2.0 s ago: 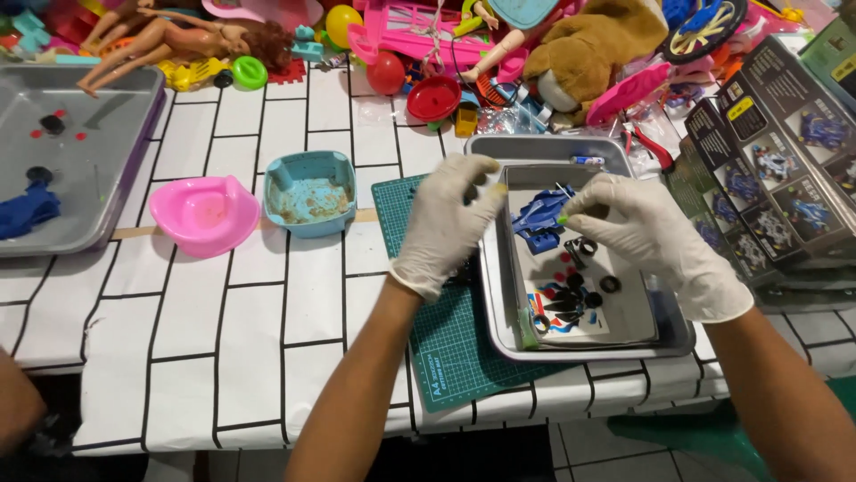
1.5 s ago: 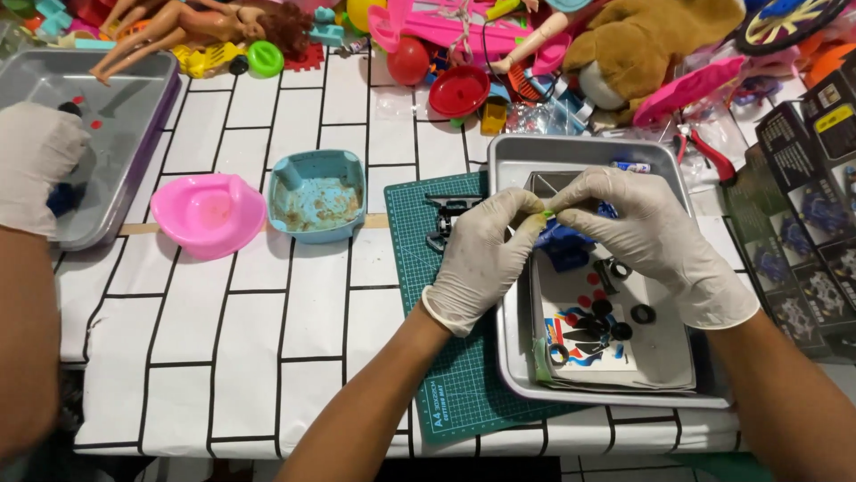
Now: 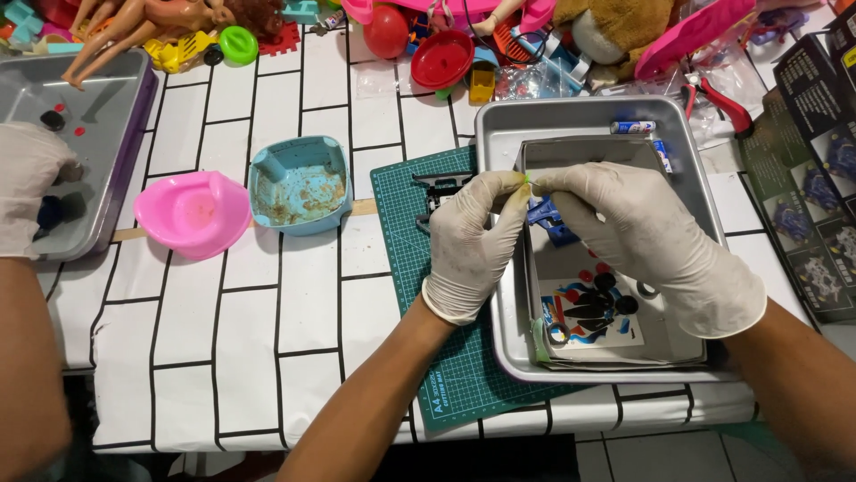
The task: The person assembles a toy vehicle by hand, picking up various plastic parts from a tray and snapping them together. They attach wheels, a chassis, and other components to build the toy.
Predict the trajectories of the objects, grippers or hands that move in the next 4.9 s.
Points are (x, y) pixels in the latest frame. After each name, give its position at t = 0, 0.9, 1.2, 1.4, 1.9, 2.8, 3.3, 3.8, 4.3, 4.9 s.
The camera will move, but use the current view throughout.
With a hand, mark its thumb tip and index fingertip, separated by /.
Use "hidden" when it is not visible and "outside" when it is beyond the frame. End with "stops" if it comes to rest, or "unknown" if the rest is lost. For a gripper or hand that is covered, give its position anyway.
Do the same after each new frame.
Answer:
black toy car chassis: (439, 201) (439, 201) (439, 201) (439, 201) (439, 201) (439, 201) (439, 201) (452, 234) (434, 204) (522, 232)
metal axle with green gear: (527, 181) (535, 184) (535, 186) (533, 185) (540, 185) (537, 180) (539, 175) (537, 166) (532, 181) (530, 170)
left hand: (525, 189)/(526, 185) (530, 193)/(535, 175) (530, 192)/(535, 178) (530, 193)/(535, 177) (535, 196)/(539, 175) (533, 194)/(534, 164) (530, 192)/(522, 149) (470, 212)/(423, 185) (437, 170)/(391, 118) (531, 210)/(505, 108)
right hand: (557, 191)/(535, 174) (565, 180)/(546, 176) (565, 180)/(545, 174) (558, 193)/(539, 180) (565, 180)/(555, 171) (561, 189)/(556, 172) (567, 182)/(563, 171) (562, 184)/(555, 166) (561, 189)/(551, 179) (567, 188)/(556, 168)

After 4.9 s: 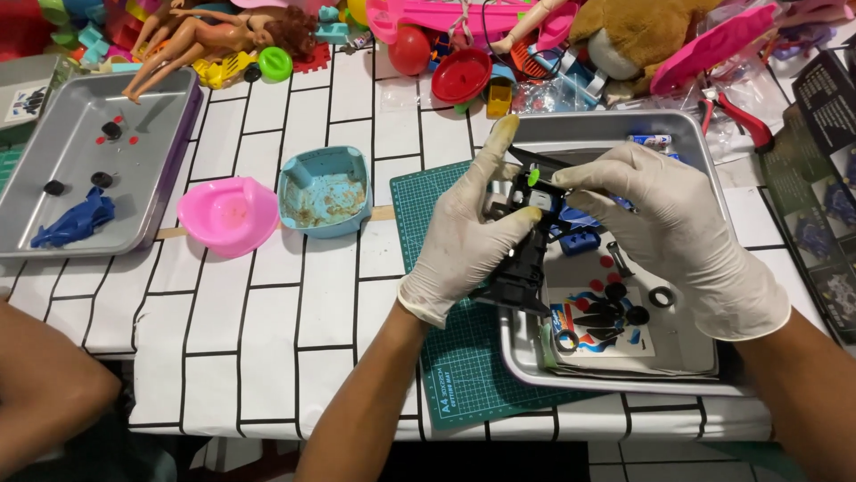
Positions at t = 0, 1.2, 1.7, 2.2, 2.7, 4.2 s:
black toy car chassis: (526, 234) (534, 236) (537, 232) (544, 235) (535, 215) (560, 222)
left hand: (536, 214)/(513, 119) (544, 213)/(525, 133) (541, 214)/(533, 143) (545, 217)/(550, 171) (533, 203)/(521, 148) (524, 193)/(530, 190)
right hand: (571, 194)/(559, 175) (579, 192)/(563, 187) (574, 192)/(556, 185) (578, 195)/(567, 188) (585, 187)/(580, 170) (595, 186)/(589, 174)

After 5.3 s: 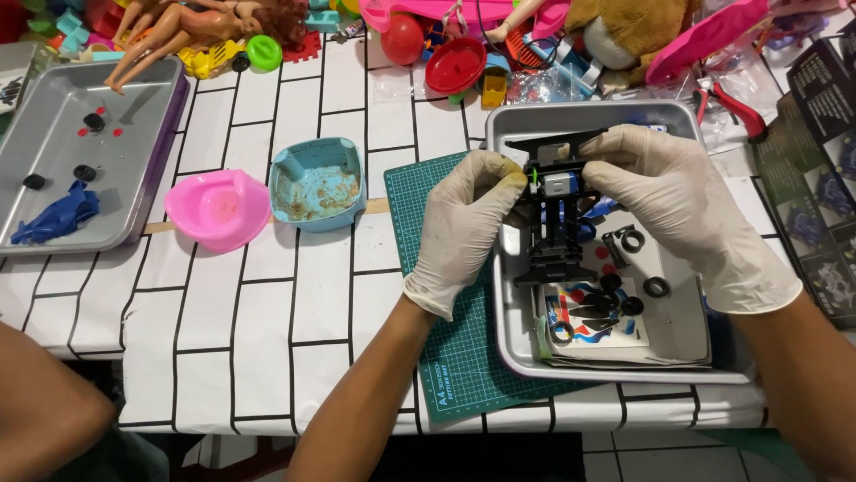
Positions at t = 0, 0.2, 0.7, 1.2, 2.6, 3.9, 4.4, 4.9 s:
black toy car chassis: (554, 212) (553, 209) (541, 207) (544, 212) (522, 205) (532, 205) stops
metal axle with green gear: (536, 178) (534, 172) (531, 168) (534, 169) (511, 161) (523, 163) stops
black plastic wheel hub: hidden hidden hidden hidden (620, 168) (575, 167) stops
left hand: (520, 179)/(519, 183) (523, 182)/(520, 174) (526, 188)/(514, 158) (528, 193)/(518, 160) (501, 174)/(496, 145) (512, 177)/(512, 155) stops
right hand: (586, 172)/(579, 156) (584, 171)/(580, 155) (576, 164)/(581, 171) (579, 167)/(585, 180) (620, 187)/(610, 144) (583, 177)/(577, 156) stops

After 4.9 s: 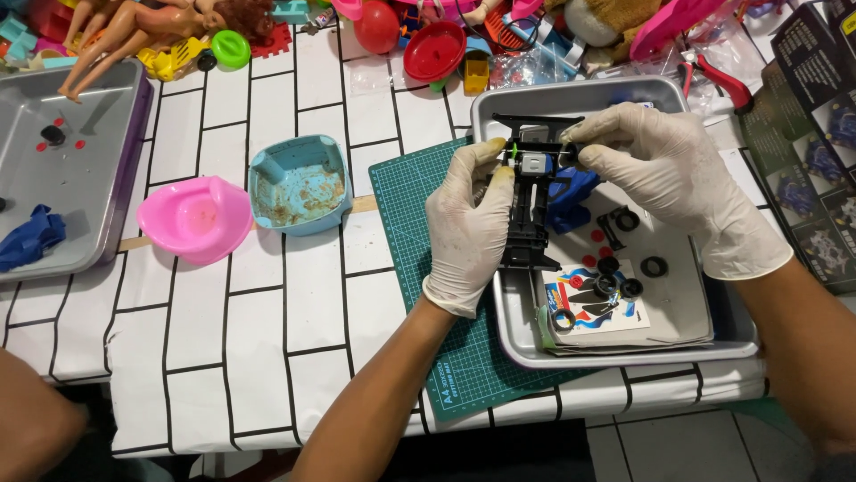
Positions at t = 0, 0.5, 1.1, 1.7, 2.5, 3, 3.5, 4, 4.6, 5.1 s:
black toy car chassis: (530, 195) (532, 198) (528, 187) (489, 167) (591, 181) (497, 114) (508, 137) (513, 142) (521, 136) (496, 130)
metal axle with green gear: (515, 151) (516, 155) (508, 143) (449, 136) (546, 222) (516, 165) (540, 188) (542, 190) (552, 188) (528, 184)
black plastic wheel hub: (568, 154) (569, 154) (565, 141) (493, 105) (531, 170) (461, 155) hidden hidden hidden hidden
black plastic wheel hub: hidden (629, 162) (627, 169) hidden hidden (615, 133) (563, 182) (559, 187) (567, 185) (545, 178)
left hand: (506, 170)/(504, 146) (509, 173)/(506, 147) (506, 166)/(488, 136) (462, 156)/(443, 119) (528, 182)/(539, 168) (493, 165)/(479, 126) (519, 195)/(513, 152) (521, 194)/(507, 141) (530, 193)/(517, 143) (512, 187)/(492, 125)
right hand: (581, 154)/(570, 136) (574, 165)/(575, 136) (602, 151)/(620, 129) (618, 143)/(599, 138) (667, 102)/(629, 135) (623, 137)/(607, 117) (574, 192)/(556, 165) (571, 194)/(554, 172) (570, 190)/(560, 177) (583, 183)/(573, 157)

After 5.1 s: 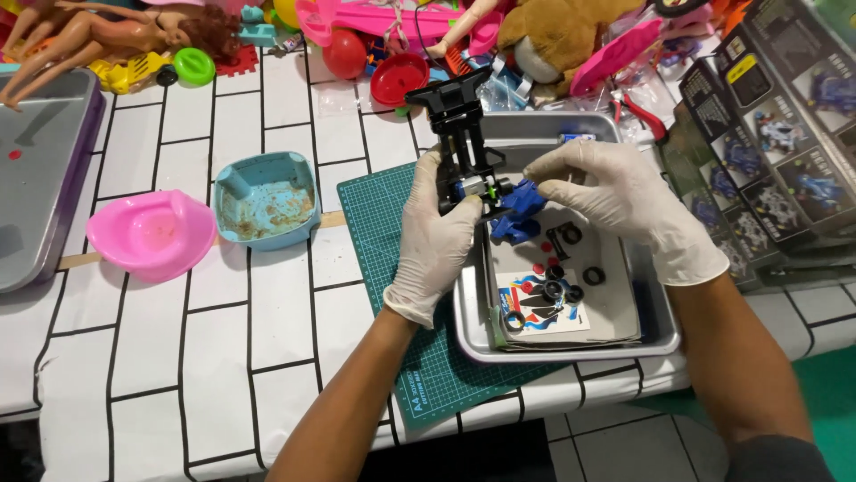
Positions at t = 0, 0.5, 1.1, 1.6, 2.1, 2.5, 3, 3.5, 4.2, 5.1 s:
black toy car chassis: (461, 147) (465, 150) (447, 139) (456, 140) (460, 144) (464, 147) (426, 124) (393, 130) (538, 203) (467, 203)
metal axle with green gear: (491, 195) (486, 197) (475, 184) (484, 187) (483, 188) (489, 190) (465, 171) (451, 168) (553, 154) (445, 164)
black plastic wheel hub: (506, 190) (500, 194) (487, 179) (497, 184) (495, 185) hidden hidden hidden hidden hidden
black rubber tire: (571, 234) (569, 227) (495, 178) (507, 182) (507, 184) (506, 188) (477, 166) (454, 154) (537, 149) (426, 165)
black rubber tire: (594, 276) (594, 276) (594, 276) (594, 276) (594, 276) (594, 276) (594, 276) (603, 226) (621, 163) (510, 159)
left hand: (477, 198)/(458, 142) (469, 201)/(441, 133) (456, 186)/(426, 130) (463, 187)/(436, 134) (465, 189)/(442, 135) (471, 193)/(440, 140) (451, 178)/(429, 135) (407, 162)/(405, 128) (465, 178)/(509, 193) (462, 158)/(457, 158)
right hand: (537, 195)/(528, 173) (572, 250)/(571, 226) (513, 183)/(501, 160) (513, 196)/(507, 166) (511, 195)/(511, 165) (506, 199)/(510, 174) (578, 245)/(560, 209) (590, 253)/(570, 229) (610, 151)/(585, 147) (504, 163)/(506, 106)

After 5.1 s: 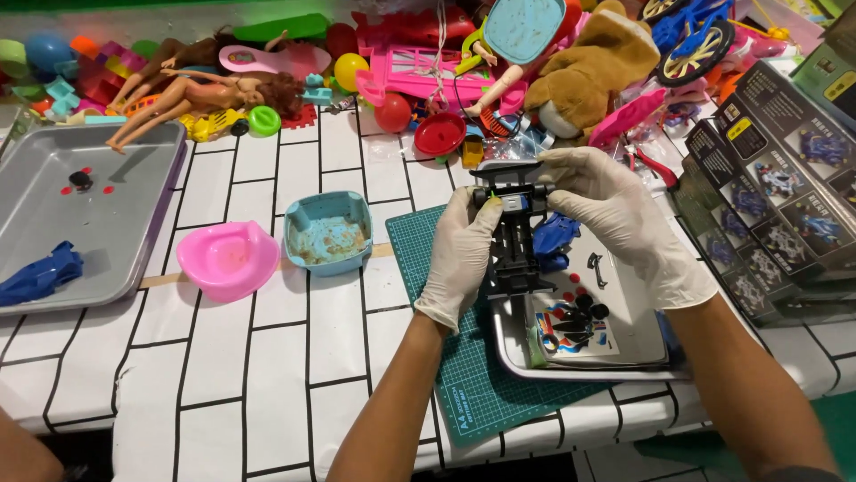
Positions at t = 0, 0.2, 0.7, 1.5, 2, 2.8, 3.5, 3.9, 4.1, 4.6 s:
black toy car chassis: (512, 230) (517, 229) (513, 235) (558, 256) (635, 323) (570, 365) (529, 300) (554, 318) (559, 348) (467, 258)
metal axle with green gear: (494, 198) (497, 199) (489, 205) hidden hidden (545, 327) (524, 342) (515, 348) (565, 396) (486, 297)
black rubber tire: (479, 198) (483, 200) (474, 207) hidden hidden (529, 329) (523, 351) (521, 359) (584, 400) (497, 296)
black rubber tire: (542, 198) (543, 198) (538, 197) (604, 275) (668, 347) (601, 327) (514, 248) (498, 302) (526, 372) hidden
left hand: (509, 193)/(503, 194) (514, 196)/(509, 195) (524, 205)/(503, 199) (621, 242)/(609, 229) (697, 308)/(686, 286) (602, 339)/(569, 304) (497, 289)/(488, 273) (475, 325)/(487, 301) (540, 351)/(530, 302) (474, 250)/(468, 218)
right hand: (541, 199)/(542, 154) (542, 194)/(548, 151) (535, 204)/(536, 170) (626, 299)/(625, 252) (686, 374)/(668, 333) (603, 326)/(599, 299) (575, 354)/(576, 293) (613, 293)/(620, 244) (577, 277)/(580, 235) (579, 328)/(569, 326)

